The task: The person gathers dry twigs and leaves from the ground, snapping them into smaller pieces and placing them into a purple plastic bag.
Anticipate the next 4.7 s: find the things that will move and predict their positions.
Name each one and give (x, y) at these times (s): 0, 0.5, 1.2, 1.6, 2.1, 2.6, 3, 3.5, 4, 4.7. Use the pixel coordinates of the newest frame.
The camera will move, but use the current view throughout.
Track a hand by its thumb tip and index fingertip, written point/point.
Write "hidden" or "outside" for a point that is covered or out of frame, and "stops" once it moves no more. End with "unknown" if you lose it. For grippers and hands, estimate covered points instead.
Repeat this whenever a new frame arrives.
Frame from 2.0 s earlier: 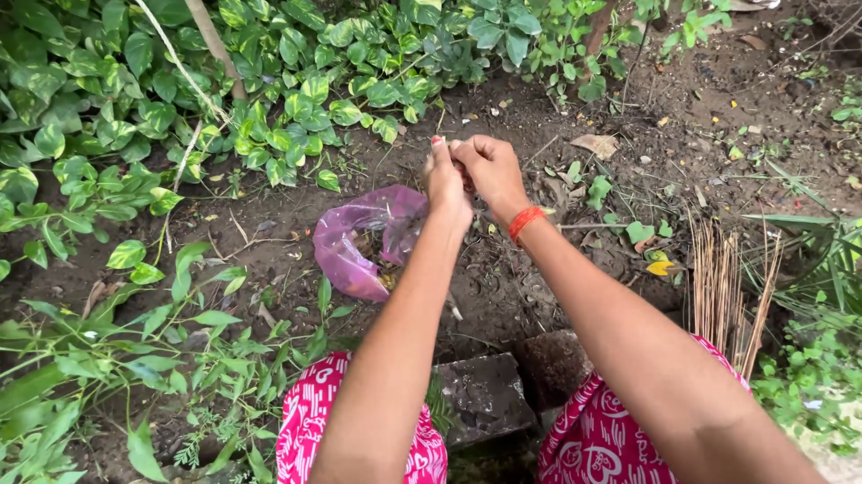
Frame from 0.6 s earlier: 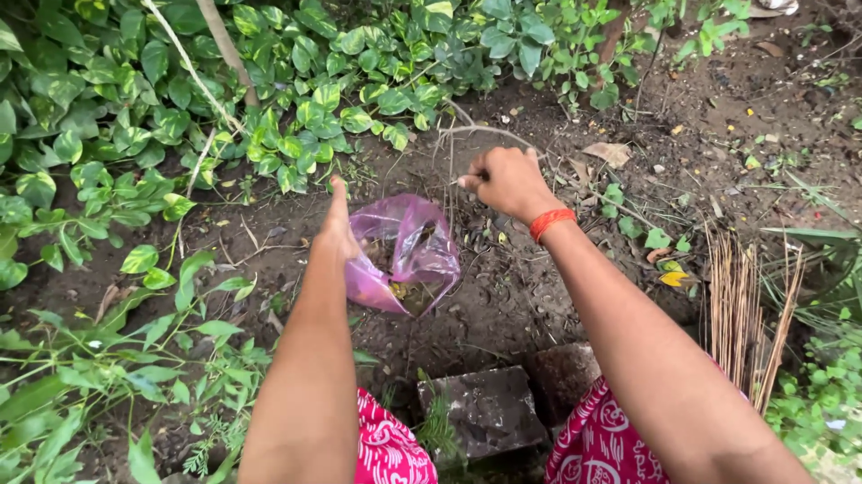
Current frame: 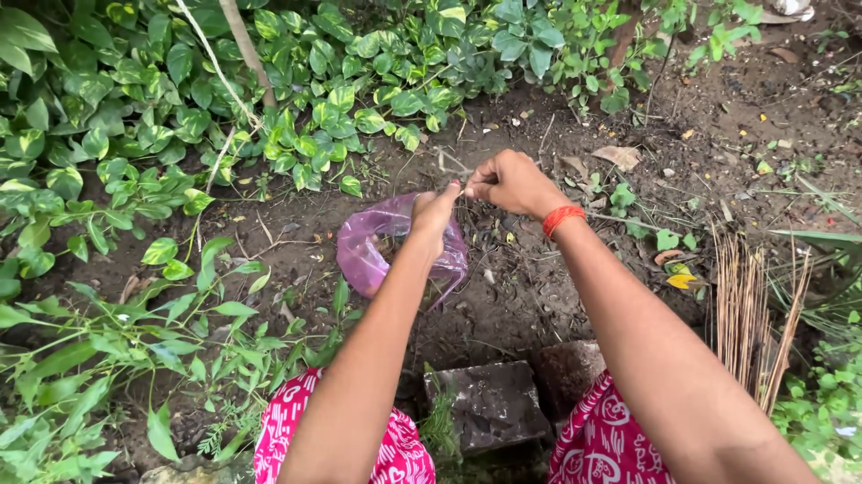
bunch of thin dry twigs: (462, 183) (464, 164) (474, 176) (481, 168) (477, 167) (489, 169) (488, 178) (481, 186) (484, 199) (495, 227)
left hand: (457, 184)/(440, 196) (446, 179)/(457, 172) (452, 185)/(448, 198) (460, 179)/(465, 182) (447, 160)/(450, 160) (462, 168)/(477, 178) (487, 197)/(486, 202) (476, 200)/(475, 196) (469, 211)/(471, 205) (493, 223)/(490, 236)
right hand: (471, 192)/(470, 189) (497, 170)/(503, 125) (499, 167)/(502, 162) (517, 157)/(517, 152) (507, 163)/(509, 162) (514, 156)/(516, 152) (497, 188)/(496, 160) (498, 193)/(495, 187) (502, 203)/(495, 211) (512, 231)/(501, 233)

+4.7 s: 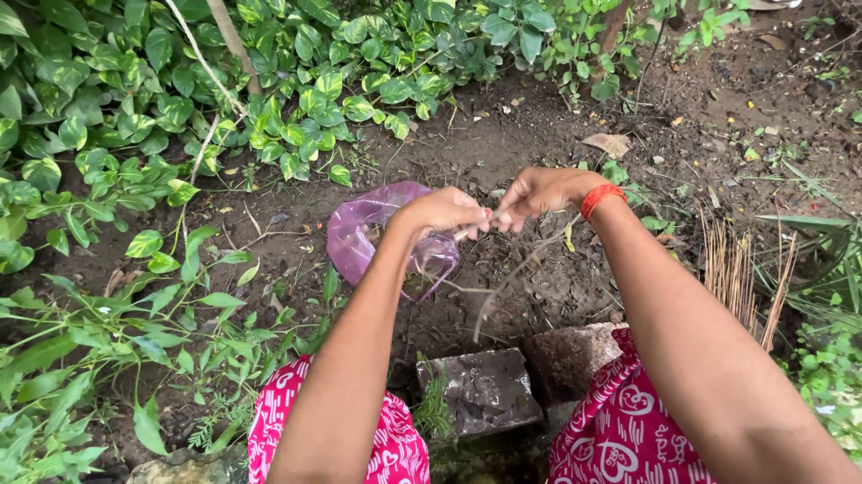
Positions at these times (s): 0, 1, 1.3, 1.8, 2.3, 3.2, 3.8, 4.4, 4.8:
bunch of thin dry twigs: (489, 219) (472, 163) (479, 151) (464, 141) (467, 144) (453, 151) (453, 197) (447, 186) (446, 196)
left hand: (487, 215)/(485, 228) (465, 161)/(476, 163) (473, 156)/(484, 155) (460, 140)/(470, 141) (463, 149)/(462, 151) (439, 147)/(456, 168) (450, 198)/(443, 216) (433, 193)/(426, 201) (425, 207)/(422, 208)
right hand: (507, 223)/(496, 225) (482, 155)/(477, 154) (496, 145)/(482, 142) (478, 141)/(472, 138) (477, 130)/(480, 155) (465, 150)/(459, 142) (466, 195)/(460, 210) (459, 186)/(458, 187) (461, 202)/(459, 204)

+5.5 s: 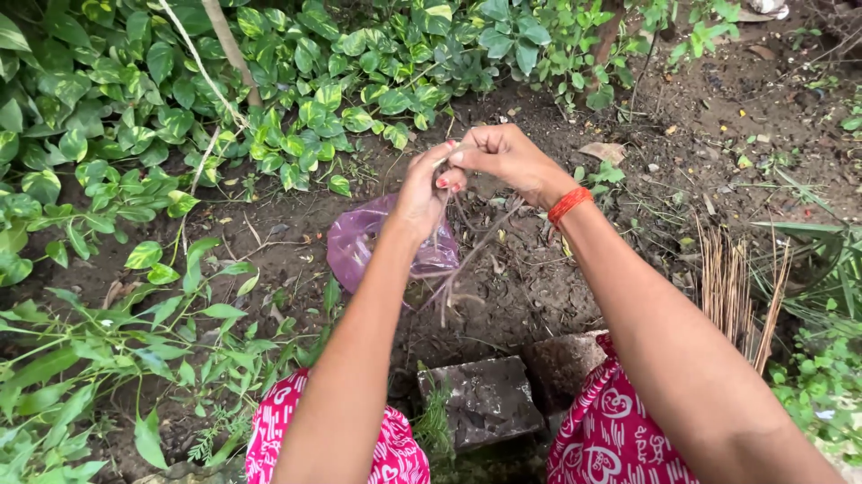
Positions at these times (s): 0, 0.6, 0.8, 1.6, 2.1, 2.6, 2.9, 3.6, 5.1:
bunch of thin dry twigs: (451, 157) (458, 151) (459, 136) (447, 164) (333, 138) (374, 152) (413, 164) (420, 172) (437, 166)
left hand: (450, 145)/(456, 156) (444, 125)/(448, 153) (453, 139)/(466, 163) (452, 176)/(457, 177) (335, 139)/(330, 116) (384, 156)/(382, 146) (408, 164)/(412, 149) (420, 190)/(416, 190) (430, 172)/(434, 182)
right hand: (456, 157)/(457, 168) (452, 121)/(455, 154) (454, 112)/(458, 147) (513, 75)/(527, 103) (438, 198)/(444, 197) (422, 166)/(457, 163) (421, 190)/(423, 194) (432, 181)/(437, 185) (442, 165)/(442, 171)

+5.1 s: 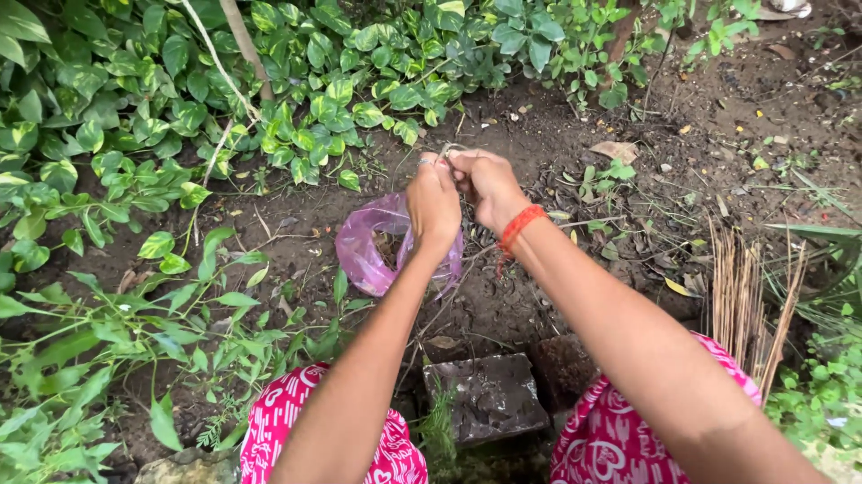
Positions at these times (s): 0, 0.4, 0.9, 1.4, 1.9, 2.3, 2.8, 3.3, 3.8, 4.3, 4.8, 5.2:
bunch of thin dry twigs: (447, 155) (467, 159) (445, 169) (441, 216) (442, 179) (444, 166) (452, 163) (465, 155) (453, 170) (448, 166) (451, 172) (447, 182)
left hand: (440, 161)/(445, 171) (454, 170)/(451, 172) (439, 181)/(433, 178) (429, 222)/(430, 224) (425, 190)/(429, 191) (437, 165)/(437, 177) (448, 177)/(440, 165) (464, 176)/(459, 187) (426, 157)/(425, 152) (444, 173)/(435, 176) (448, 172)/(458, 170) (440, 187)/(436, 189)
right hand: (452, 154)/(452, 160) (503, 137)/(504, 139) (452, 175)/(457, 176) (454, 218)/(459, 217) (453, 183)/(457, 190) (453, 168)/(459, 173) (455, 162)/(454, 174) (468, 154)/(462, 159) (477, 163)/(472, 179) (460, 161)/(469, 168) (462, 169)/(460, 172) (456, 182)/(464, 183)

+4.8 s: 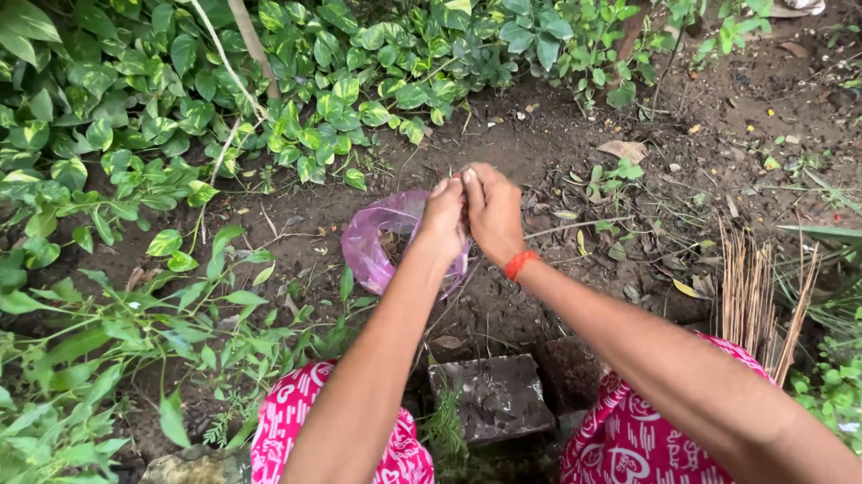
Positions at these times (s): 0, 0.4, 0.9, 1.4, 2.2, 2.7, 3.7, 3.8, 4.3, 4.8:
bunch of thin dry twigs: (457, 177) (452, 188) (460, 144) (449, 158) (458, 171) (438, 178) (430, 191) (435, 197) (433, 192) (433, 176)
left hand: (453, 177)/(463, 175) (446, 193)/(441, 194) (458, 145)/(466, 166) (454, 152)/(457, 154) (446, 154)/(449, 152) (430, 152)/(438, 160) (416, 151)/(441, 158) (426, 157)/(448, 168) (422, 153)/(443, 163) (435, 158)/(445, 141)
right hand: (468, 175)/(466, 178) (461, 188)/(470, 188) (475, 143)/(475, 165) (459, 150)/(450, 164) (441, 186)/(442, 171) (426, 200)/(421, 160) (434, 172)/(422, 187) (437, 175)/(425, 188) (434, 183)/(426, 187) (436, 187)/(434, 165)

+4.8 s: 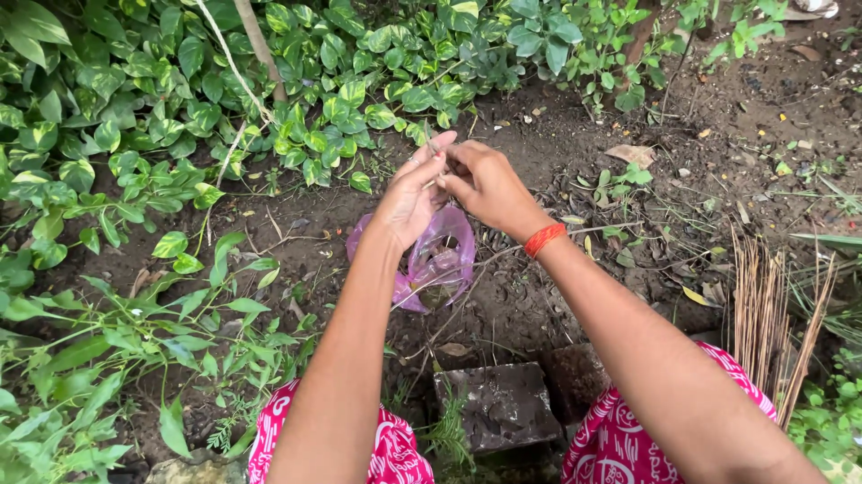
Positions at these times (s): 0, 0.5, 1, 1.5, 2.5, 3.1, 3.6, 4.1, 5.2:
purple plastic bag: (418, 259) (418, 259) (418, 259) (418, 259) (410, 262) (409, 241) (396, 240) (405, 238) (405, 238)
bunch of thin dry twigs: (439, 171) (437, 179) (421, 209) (410, 261) (410, 250) (401, 235) (402, 245) stops
long curved forked twig: (505, 251) (505, 251) (505, 251) (505, 251) (505, 251) (505, 251) (495, 260) (485, 272) (377, 110)
left hand: (442, 153)/(452, 135) (436, 155)/(448, 146) (421, 188)/(422, 197) (404, 262)/(409, 260) (415, 277)/(412, 251) (423, 290)/(421, 261) (444, 310)/(439, 292) (426, 315)/(418, 316) (401, 156)/(393, 158)
right hand: (442, 181)/(441, 159) (445, 180)/(437, 157) (425, 221)/(423, 223) (421, 279)/(420, 281) (425, 301)/(428, 290) (446, 245)/(459, 247) (495, 286)/(489, 282) (497, 291)/(494, 285) (501, 154)/(497, 84)

